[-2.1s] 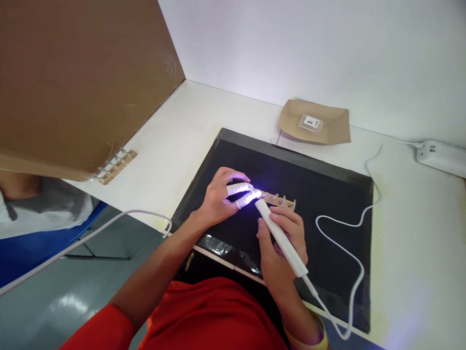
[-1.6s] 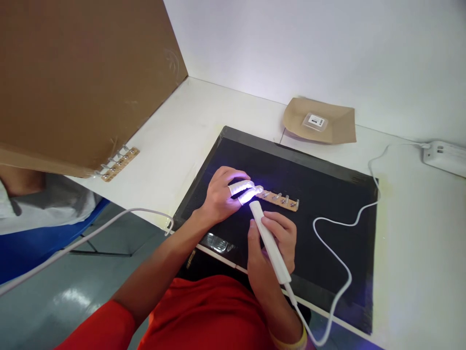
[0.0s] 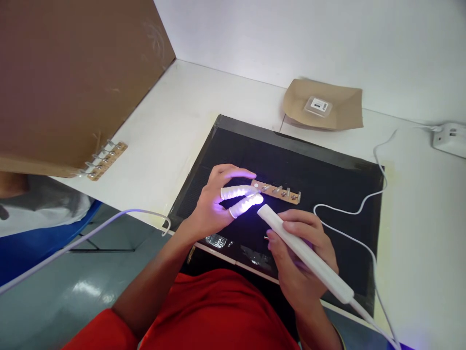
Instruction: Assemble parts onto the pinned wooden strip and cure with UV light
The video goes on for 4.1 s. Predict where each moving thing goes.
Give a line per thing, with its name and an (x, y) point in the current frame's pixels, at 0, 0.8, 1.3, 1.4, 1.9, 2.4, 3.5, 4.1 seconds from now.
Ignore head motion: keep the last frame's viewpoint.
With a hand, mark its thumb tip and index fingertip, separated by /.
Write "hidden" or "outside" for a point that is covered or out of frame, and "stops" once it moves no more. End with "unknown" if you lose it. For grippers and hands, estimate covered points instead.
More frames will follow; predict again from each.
white UV light pen: (304, 253) (303, 259) (283, 245) (277, 243) (283, 251) (312, 258) (342, 211) (323, 219)
small clear tip on metal peg: (258, 195) (247, 202) (243, 204) (243, 204) (247, 203) (261, 214) (283, 248) (284, 293)
left hand: (256, 198)/(258, 192) (244, 201)/(245, 199) (240, 203)/(241, 201) (239, 202)/(240, 201) (243, 202)/(243, 202) (253, 209)/(255, 210) (278, 246)/(282, 240) (278, 291)/(286, 298)
right hand: (268, 231)/(280, 227) (271, 239)/(282, 234) (261, 233)/(264, 228) (257, 232)/(260, 227) (259, 236)/(264, 231) (278, 240)/(282, 237) (308, 230)/(320, 210) (317, 255)/(301, 224)

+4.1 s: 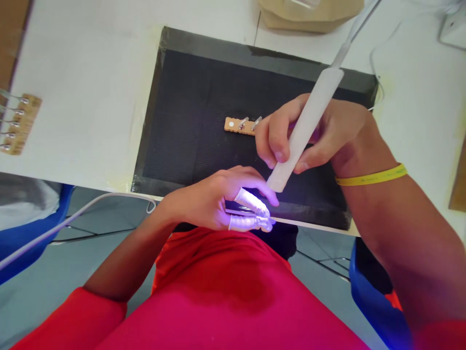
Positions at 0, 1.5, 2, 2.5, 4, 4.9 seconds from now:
white UV light pen: (305, 129) (301, 178) (290, 196) (263, 213) (315, 193) (329, 176)
small clear tip on metal peg: (267, 223) (236, 155) (239, 152) (238, 151) (252, 156) (256, 177)
left hand: (262, 223)/(269, 227) (233, 155)/(232, 154) (233, 152)/(233, 150) (226, 152)/(232, 146) (248, 158)/(250, 155) (251, 178)/(252, 175)
right hand: (297, 167)/(282, 151) (264, 172)/(273, 164) (258, 179)/(266, 173) (240, 192)/(244, 187) (274, 180)/(288, 172) (285, 182)/(297, 172)

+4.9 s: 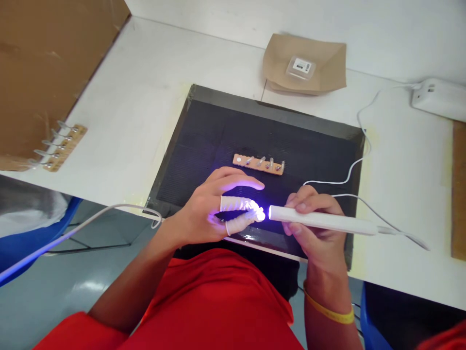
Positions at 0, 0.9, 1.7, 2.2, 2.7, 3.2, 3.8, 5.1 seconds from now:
white UV light pen: (323, 221) (273, 238) (299, 226) (306, 219) (306, 217) stops
small clear tip on metal peg: (260, 213) (247, 181) (249, 188) (235, 160) (241, 158) (239, 158) (241, 159) (239, 156)
left hand: (255, 213)/(257, 211) (237, 181)/(244, 178) (245, 188)/(246, 187) (230, 161)/(232, 163) (236, 156)/(238, 158) (237, 160)/(238, 156) (237, 166)/(238, 159) (244, 180)/(244, 153)
right hand: (285, 220)/(296, 213) (250, 215)/(254, 212) (266, 211)/(275, 207) (274, 207)/(285, 203) stops

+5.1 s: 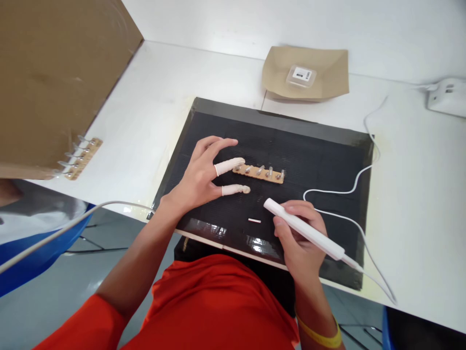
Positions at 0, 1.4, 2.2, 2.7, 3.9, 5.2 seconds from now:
white UV light pen: (304, 228) (324, 261) (440, 314) (377, 178) (359, 204) (378, 211)
left hand: (243, 189)/(243, 163) (226, 185)/(210, 143) (223, 186)/(213, 155) (218, 182)/(210, 154) (216, 185)/(213, 161) (220, 178)/(211, 148)
right hand: (277, 217)/(283, 213) (295, 246)/(300, 243) (406, 310)/(436, 313) (367, 174)/(389, 184) (374, 208)/(361, 182) (370, 212)/(365, 196)

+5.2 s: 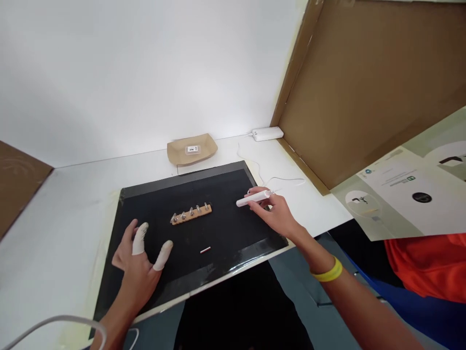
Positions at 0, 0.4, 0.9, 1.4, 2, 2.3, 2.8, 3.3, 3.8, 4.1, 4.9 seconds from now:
white UV light pen: (253, 198) (243, 203) (229, 190) (224, 197) (225, 197) (227, 195) (233, 185) (231, 188) stops
left hand: (165, 238)/(149, 220) (161, 215)/(152, 200) (153, 212)/(156, 201) (191, 229)/(186, 212) (194, 223)/(183, 203) (182, 216)/(178, 199) (170, 209)/(174, 200) (169, 207)/(173, 198) (173, 208)/(177, 201) (180, 210)/(181, 207) (190, 224)/(184, 210)
right hand: (249, 201)/(247, 194) (233, 209)/(239, 186) (217, 194)/(220, 169) (215, 206)/(215, 184) (217, 208)/(214, 182) (219, 204)/(216, 179) (220, 197)/(224, 172) (218, 198)/(220, 179) (219, 200)/(218, 182) stops

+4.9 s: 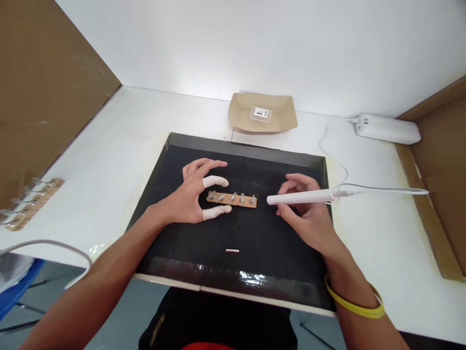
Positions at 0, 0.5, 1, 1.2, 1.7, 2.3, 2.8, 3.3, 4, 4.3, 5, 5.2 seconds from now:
white UV light pen: (301, 197) (301, 199) (299, 200) (300, 200) (294, 196) (286, 196) (292, 192) (300, 199) (304, 200) (302, 197) (297, 199) (299, 200)
left hand: (225, 206)/(225, 187) (224, 208)/(225, 189) (214, 216)/(214, 184) (209, 216)/(204, 183) (208, 214)/(205, 191) (213, 219)/(203, 188) (215, 222)/(204, 189) (213, 223)/(201, 188) (212, 226)/(202, 189) (213, 227)/(199, 187) (216, 230)/(199, 187) (216, 230)/(200, 187)
right hand: (277, 201)/(286, 178) (276, 204)/(285, 179) (275, 204)/(284, 179) (277, 200)/(284, 180) (275, 194)/(277, 190) (275, 191)/(272, 187) (277, 192)/(279, 181) (276, 202)/(282, 191) (277, 205)/(287, 197) (278, 203)/(287, 195) (274, 205)/(281, 194) (275, 204)/(282, 195)

